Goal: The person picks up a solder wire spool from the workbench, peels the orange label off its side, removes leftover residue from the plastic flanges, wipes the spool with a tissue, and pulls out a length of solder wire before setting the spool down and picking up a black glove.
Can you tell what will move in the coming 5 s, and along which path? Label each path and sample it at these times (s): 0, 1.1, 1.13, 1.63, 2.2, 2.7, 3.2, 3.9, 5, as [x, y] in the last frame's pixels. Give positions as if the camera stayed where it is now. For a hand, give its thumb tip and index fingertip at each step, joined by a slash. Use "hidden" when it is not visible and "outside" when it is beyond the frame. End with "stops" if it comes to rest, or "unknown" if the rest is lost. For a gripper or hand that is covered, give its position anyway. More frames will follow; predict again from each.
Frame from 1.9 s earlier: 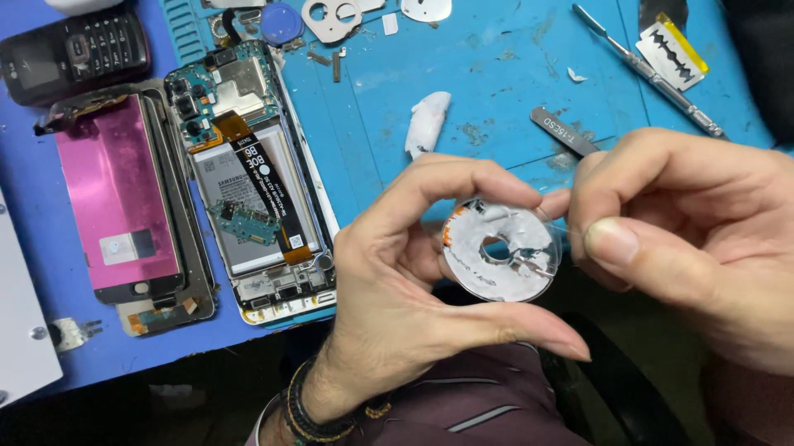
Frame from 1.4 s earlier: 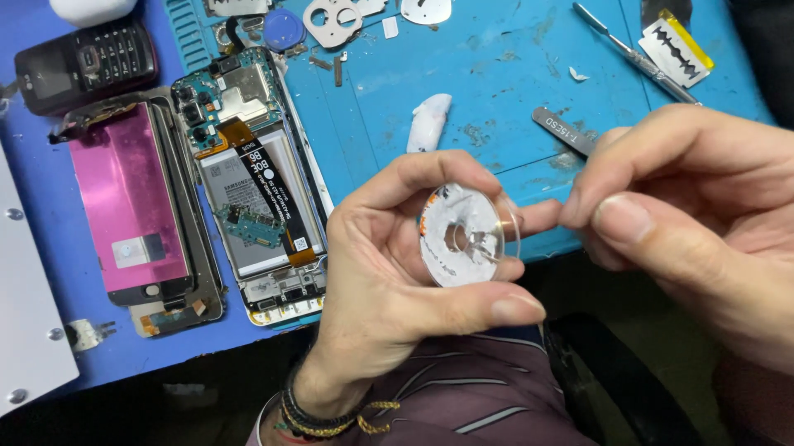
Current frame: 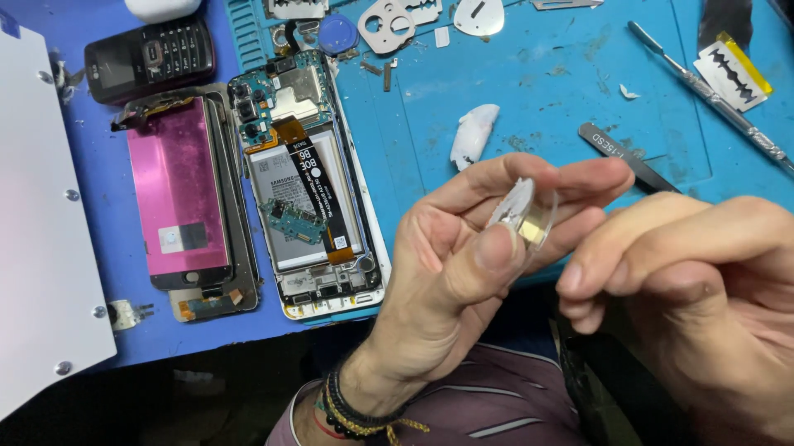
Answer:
clear plastic wire spool with white label: [525, 221] [537, 258] [536, 258] [526, 241] [523, 242] [521, 253] [528, 249] [533, 235] [523, 204]
left hand: [518, 243]/[564, 179] [572, 362]/[565, 197] [573, 361]/[565, 197] [565, 356]/[540, 184] [558, 353]/[533, 182] [568, 357]/[544, 195] [584, 341]/[547, 195] [595, 262]/[553, 182] [504, 246]/[510, 136]
right hand: [694, 277]/[647, 267] [781, 313]/[735, 322] [777, 318]/[731, 322] [678, 382]/[661, 374] [750, 378]/[739, 347] outside/[777, 280] outside/[790, 285] [648, 354]/[647, 332] [519, 293]/[546, 295]

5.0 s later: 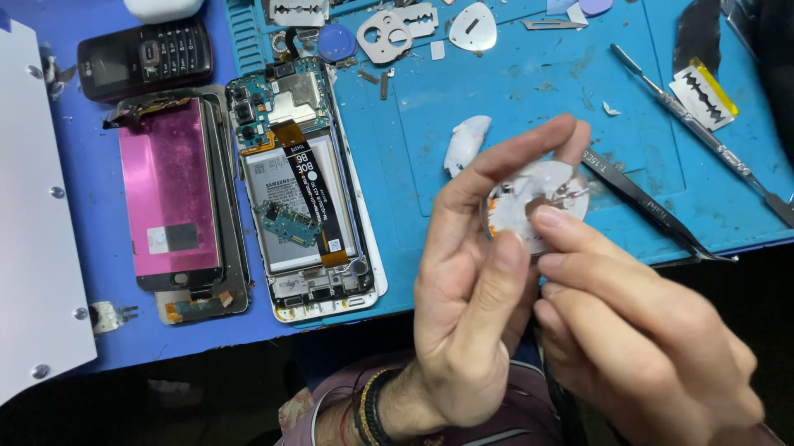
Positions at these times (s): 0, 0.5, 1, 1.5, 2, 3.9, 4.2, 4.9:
clear plastic wire spool with white label: [537, 207] [539, 216] [541, 223] [537, 225] [542, 232] [535, 209] [632, 147] [632, 203]
left hand: [523, 245]/[528, 142] [538, 234]/[519, 183] [542, 236]/[518, 192] [547, 246]/[518, 194] [563, 255]/[523, 195] [515, 257]/[543, 232] [534, 259]/[495, 194] [576, 239]/[576, 149]
right hand: [528, 294]/[555, 295] [538, 297]/[529, 302] [559, 286]/[546, 304] [555, 294]/[544, 316] [564, 341]/[545, 344] unknown

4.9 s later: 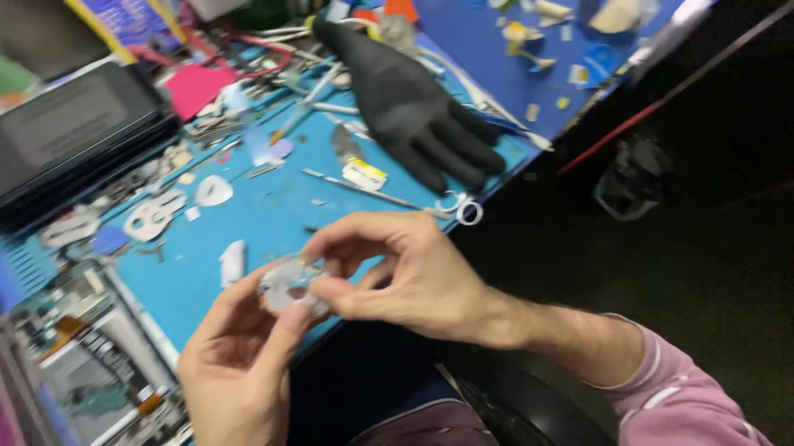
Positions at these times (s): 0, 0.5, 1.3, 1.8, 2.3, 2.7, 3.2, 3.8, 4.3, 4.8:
clear plastic wire spool with white label: [295, 287] [340, 277] [284, 302] [278, 303] [257, 311] [260, 298] stops
roll of masking tape: hidden hidden hidden hidden hidden [398, 297] [382, 331] [378, 309] [481, 350] hidden
torn strip of masking tape: hidden hidden hidden hidden hidden hidden hidden [319, 378] [212, 350] [301, 404]
left hand: [299, 320]/[275, 271] [356, 301]/[331, 250] [287, 321]/[266, 289] [276, 321]/[252, 290] [261, 331]/[226, 285] [243, 363]/[203, 333] [340, 379]/[323, 374] [329, 372]/[281, 397] [239, 353]/[185, 405] [300, 401]/[268, 417]
right hand: [325, 297]/[310, 260] [371, 286]/[355, 249] unknown

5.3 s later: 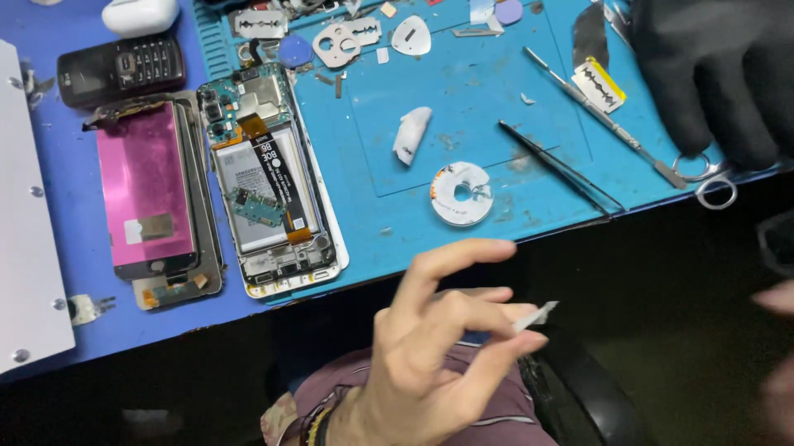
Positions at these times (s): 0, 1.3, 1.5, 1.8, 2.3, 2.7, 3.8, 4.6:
clear plastic wire spool with white label: [462, 193] [463, 212] [471, 222] [485, 245] [504, 264] [498, 252] [486, 244] [491, 238]
torn strip of masking tape: [531, 320] [550, 326] [556, 319] [563, 322] [562, 321] [600, 322] [662, 317] [621, 308]
left hand: [530, 342]/[507, 331] [461, 209]/[456, 179] [474, 229]/[458, 201] [475, 268]/[470, 200] [485, 271]/[488, 247] [485, 267]/[502, 245] [465, 255]/[491, 218] [472, 259]/[497, 230]

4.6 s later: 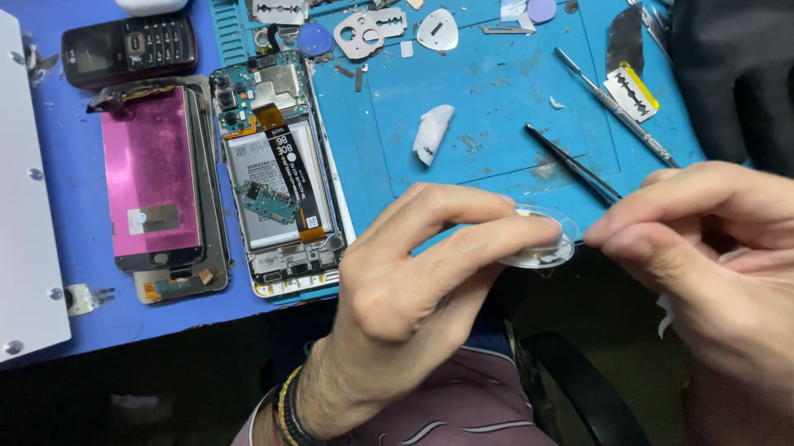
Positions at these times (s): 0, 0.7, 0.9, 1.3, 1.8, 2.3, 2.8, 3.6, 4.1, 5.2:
clear plastic wire spool with white label: [538, 239] [517, 221] [535, 236] [517, 257] [538, 293] [544, 270] [551, 267] [536, 254] [535, 250] [505, 241]
left hand: [512, 260]/[548, 231] [510, 240]/[533, 179] [512, 256]/[560, 215] [549, 282]/[564, 238] [545, 300]/[545, 282] [545, 340]/[569, 322] [567, 335]/[579, 327] [577, 274]/[546, 231] [543, 262]/[538, 194] [531, 241]/[501, 197]
right hand: [616, 235]/[616, 229] [785, 307]/[766, 312] outside outside/[778, 158] [758, 312]/[758, 328] [711, 353]/[713, 364] [759, 319]/[752, 371] [676, 305]/[649, 310] [682, 260]/[655, 266] [688, 262]/[669, 239]

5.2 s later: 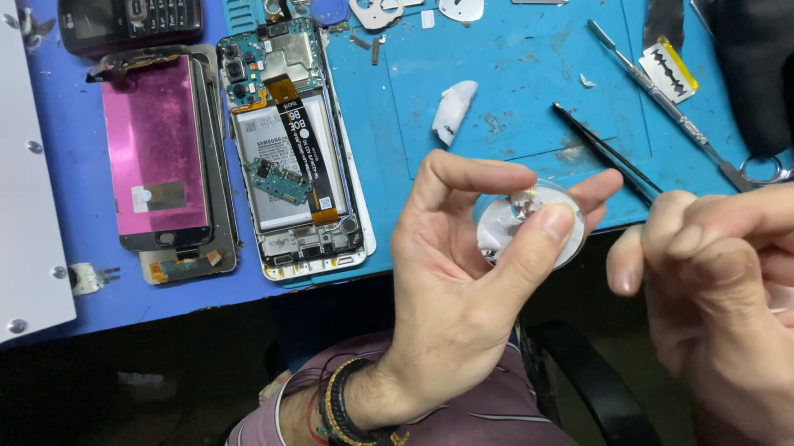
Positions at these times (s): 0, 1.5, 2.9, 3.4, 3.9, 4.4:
clear plastic wire spool with white label: [528, 228] [532, 220] [545, 221] [541, 211] [518, 208] [512, 194]
torn strip of masking tape: hidden [569, 242] [563, 231] [564, 215] [549, 204] [540, 199]
left hand: [557, 228]/[526, 180] [570, 264]/[533, 178] [602, 310]/[551, 159] [552, 257]/[522, 159] [536, 258]/[503, 130] [529, 234]/[477, 128]
right hand: [726, 255]/[703, 231] [601, 261]/[642, 191] [569, 225]/[591, 176] [597, 206]/[625, 161] [543, 251]/[548, 228] [609, 212]/[637, 191]

